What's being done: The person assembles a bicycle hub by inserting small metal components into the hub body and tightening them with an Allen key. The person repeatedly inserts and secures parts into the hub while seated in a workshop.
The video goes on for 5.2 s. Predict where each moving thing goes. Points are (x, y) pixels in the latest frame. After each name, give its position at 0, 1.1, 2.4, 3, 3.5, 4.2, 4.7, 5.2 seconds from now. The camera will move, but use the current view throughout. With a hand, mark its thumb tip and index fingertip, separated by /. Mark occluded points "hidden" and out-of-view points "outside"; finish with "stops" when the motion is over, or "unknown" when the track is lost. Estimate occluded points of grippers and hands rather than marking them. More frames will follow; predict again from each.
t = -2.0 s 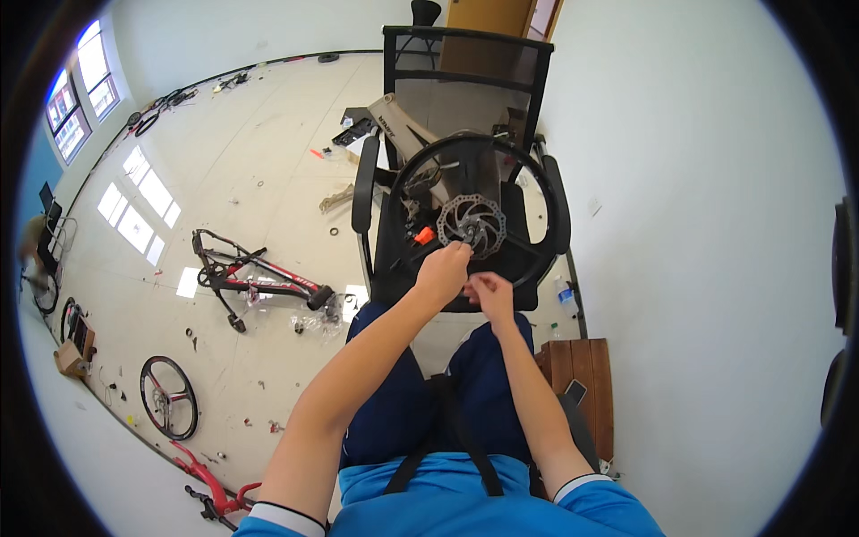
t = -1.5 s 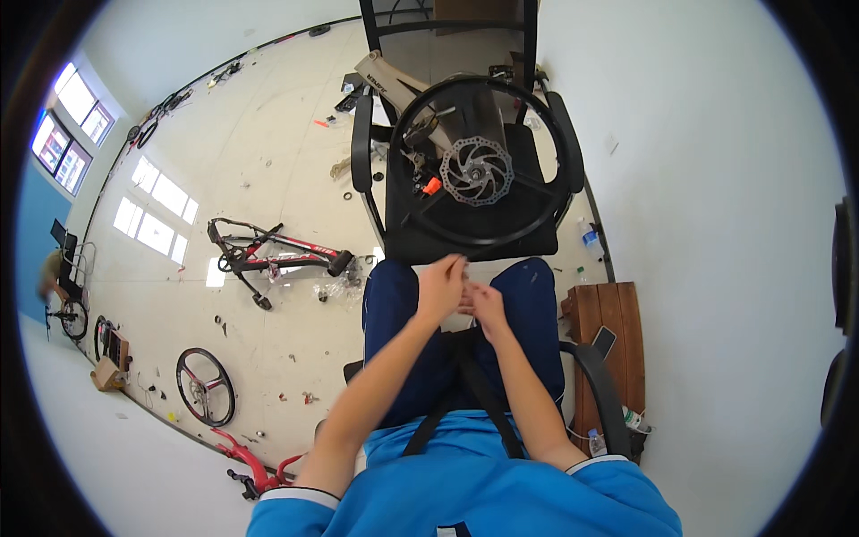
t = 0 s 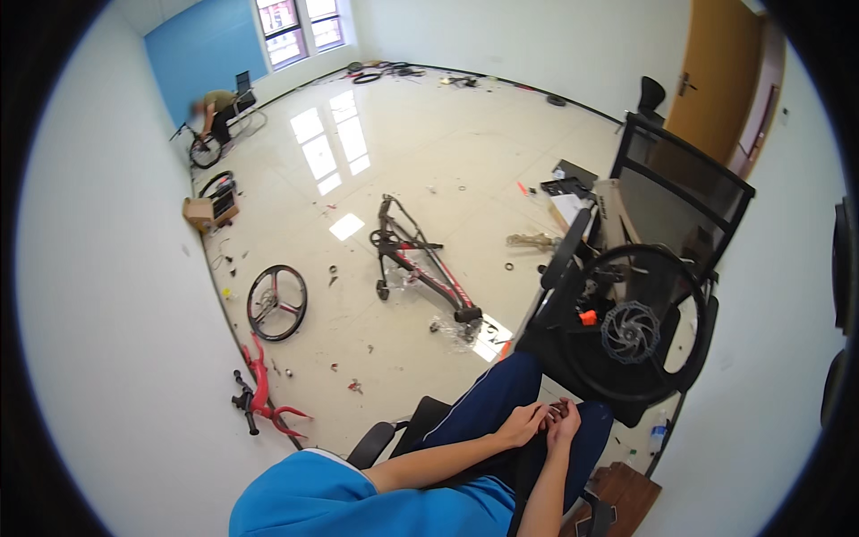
black Allen key: (556, 409) (547, 417) (603, 349) (605, 347) (604, 347) (609, 343) (597, 346) (609, 349)
left hand: (543, 406)/(541, 415) (541, 412)/(544, 419) (598, 356)/(601, 351) (598, 356)/(603, 350) (592, 358)/(599, 348) (612, 352)/(594, 352) (591, 337)/(590, 358) (594, 359)/(596, 356)
right hand: (569, 401)/(560, 400) (573, 400)/(564, 399) (614, 342)/(603, 336) (615, 340)/(604, 335) (615, 341)/(603, 335) (617, 338)/(610, 335) (616, 338)/(608, 339) (618, 346)/(611, 343)

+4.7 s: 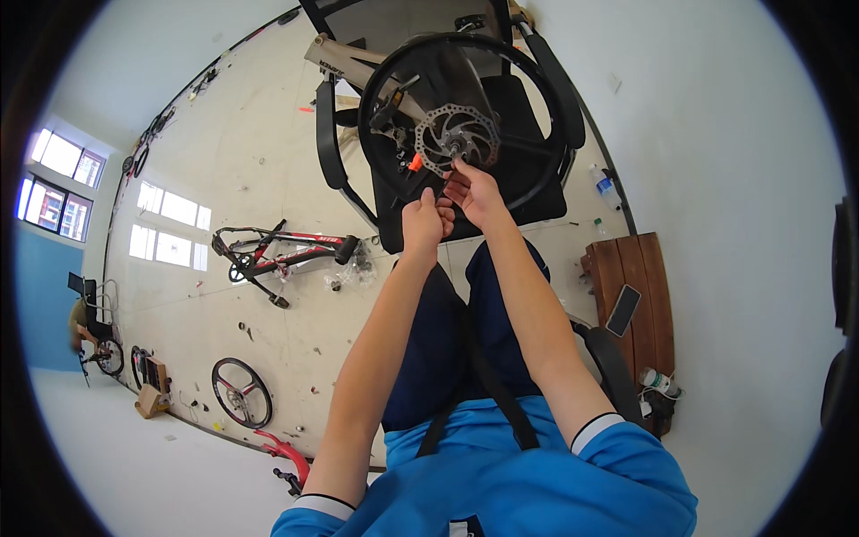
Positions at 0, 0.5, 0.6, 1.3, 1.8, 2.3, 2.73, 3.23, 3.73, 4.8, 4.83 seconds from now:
black Allen key: (444, 185) (457, 179) (461, 180) (484, 179) (481, 166) (482, 165) (474, 152) (490, 161) (489, 162) (493, 149) (492, 149)
left hand: (427, 186)/(445, 204) (447, 202)/(446, 200) (448, 201)/(446, 200) (475, 168)/(473, 191) (469, 164)/(482, 166) (471, 164)/(483, 167) (463, 160)/(473, 154) (466, 157)/(476, 158) (466, 152)/(479, 157) (474, 153)/(488, 153) (474, 152)/(488, 152)
right hand: (459, 160)/(452, 167) (467, 166)/(458, 170) (468, 172)/(460, 174) (495, 189)/(499, 183) (506, 169)/(499, 163) (497, 166)/(502, 163) (482, 141)/(497, 126) (491, 160)/(515, 165) (489, 160)/(517, 168) (497, 148)/(523, 143) (497, 148)/(523, 143)

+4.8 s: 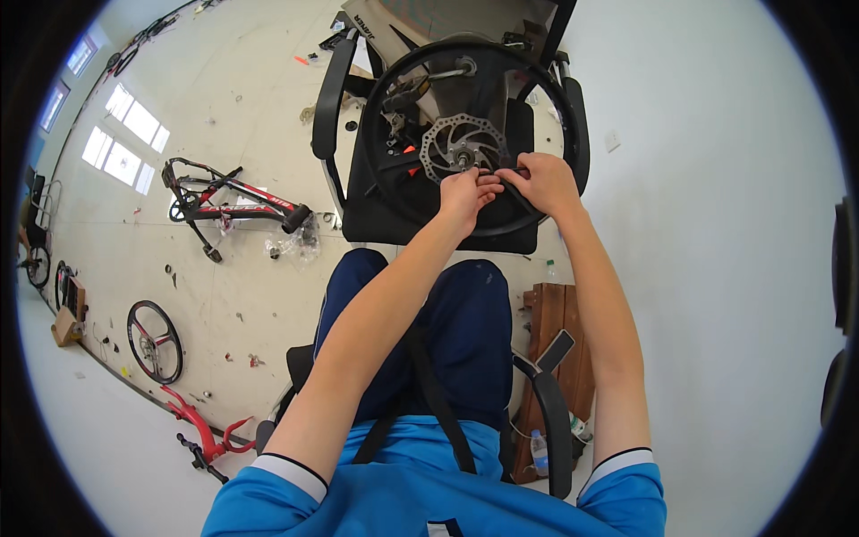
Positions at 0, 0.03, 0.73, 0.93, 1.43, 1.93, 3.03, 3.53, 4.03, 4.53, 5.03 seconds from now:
black Allen key: (495, 172) (495, 172) (503, 162) (507, 178) (486, 194) (498, 172) (502, 188) (502, 163) (494, 154) (478, 145) (491, 147)
left hand: (474, 169)/(487, 173) (475, 168)/(488, 173) (477, 168)/(488, 168) (478, 166)/(491, 173) (474, 167)/(481, 181) (475, 168)/(486, 174) (479, 164)/(486, 171) (482, 158)/(494, 161) (480, 157)/(491, 158) (471, 153)/(479, 150) (474, 152)/(483, 151)
right hand: (502, 174)/(528, 178) (502, 174)/(528, 178) (506, 162)/(526, 157) (505, 179)/(523, 187) (489, 199)/(495, 216) (501, 175)/(528, 178) (498, 192)/(513, 203) (511, 162)/(533, 166) (505, 149)/(527, 144) (482, 139)/(494, 114) (496, 144)/(518, 134)

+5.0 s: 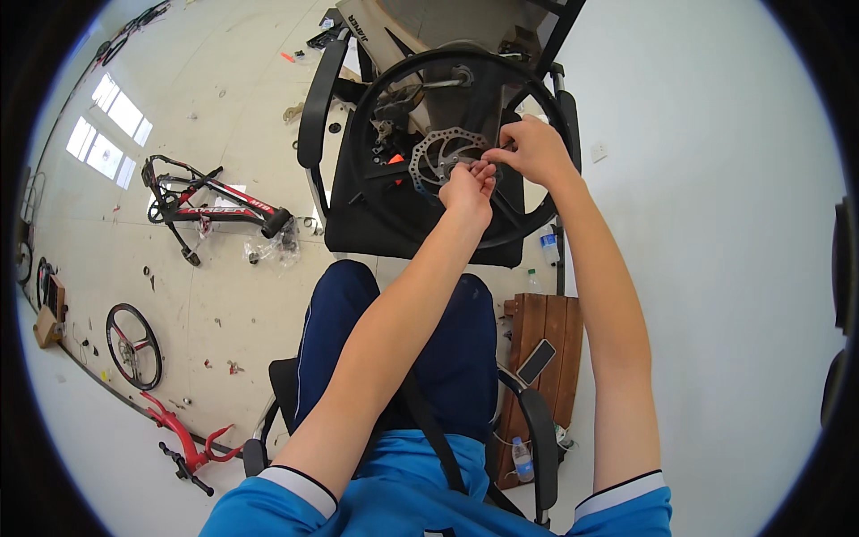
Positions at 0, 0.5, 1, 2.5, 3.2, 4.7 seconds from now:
black Allen key: (483, 160) (481, 161) (490, 172) (484, 182) (483, 174) (478, 183)
left hand: (465, 163)/(475, 162) (462, 166)/(474, 169) (447, 212)/(462, 217) (444, 134)/(437, 143) (465, 180)/(464, 169) (465, 183)/(464, 178)
right hand: (490, 158)/(512, 148) (489, 162)/(512, 155) (495, 175)/(521, 171) (485, 187)/(514, 191) (482, 177)/(511, 184) (480, 190)/(499, 205)

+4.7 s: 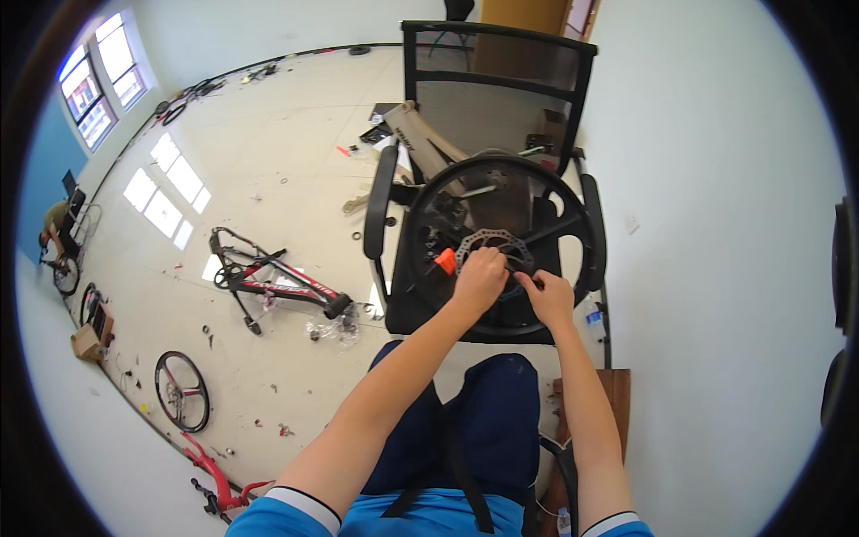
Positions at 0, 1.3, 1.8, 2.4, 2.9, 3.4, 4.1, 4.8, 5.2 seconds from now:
black Allen key: (514, 270) (513, 255) (508, 282) (514, 251) (501, 248) (517, 264) (495, 246) stops
left hand: (503, 271)/(502, 266) (503, 264)/(500, 264) (497, 268)/(499, 262) (497, 262)/(494, 258) (503, 260)/(493, 262) (500, 263)/(499, 257) (486, 256)/(482, 253) (494, 256)/(483, 260) (492, 256)/(485, 260)
right hand: (516, 276)/(535, 287) (522, 252)/(539, 235) (510, 290)/(523, 303) (533, 249)/(541, 243) (507, 229)/(506, 217) (534, 270)/(550, 270) (516, 234)/(522, 228) (501, 229)/(501, 213) (504, 234)/(505, 223)

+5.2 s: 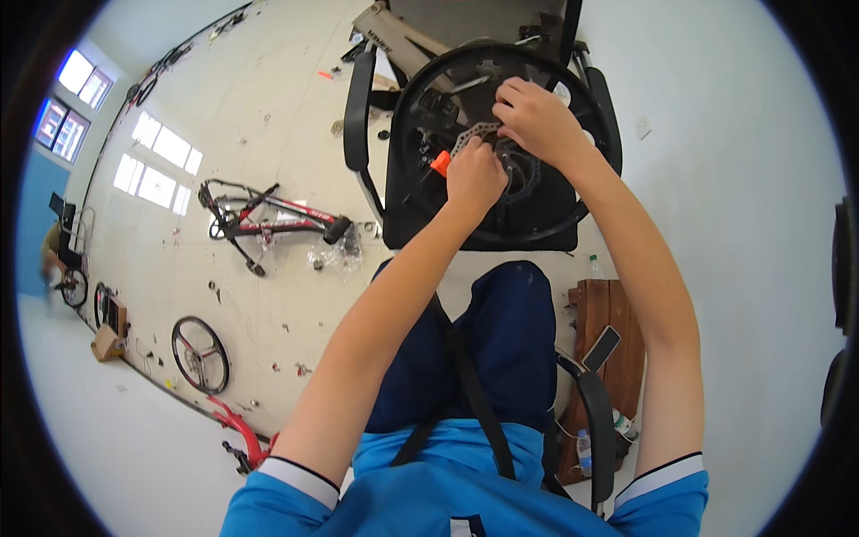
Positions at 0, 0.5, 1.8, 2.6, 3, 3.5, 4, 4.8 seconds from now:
black Allen key: (497, 142) (510, 141) (520, 153) (517, 151) (488, 151) (490, 153) (493, 148) (519, 157)
left hand: (497, 155)/(489, 160) (501, 161)/(489, 163) (494, 169)/(495, 165) (489, 168)/(484, 166) (484, 168)/(477, 173) (494, 168)/(487, 176) (493, 166)/(485, 172) (487, 174)/(487, 170)
right hand: (507, 129)/(508, 116) (515, 132)/(517, 123) (529, 152)/(541, 145) (527, 153)/(538, 147) (503, 139)/(507, 135) (499, 134)/(498, 134) (498, 137)/(499, 119) (540, 157)/(549, 148)

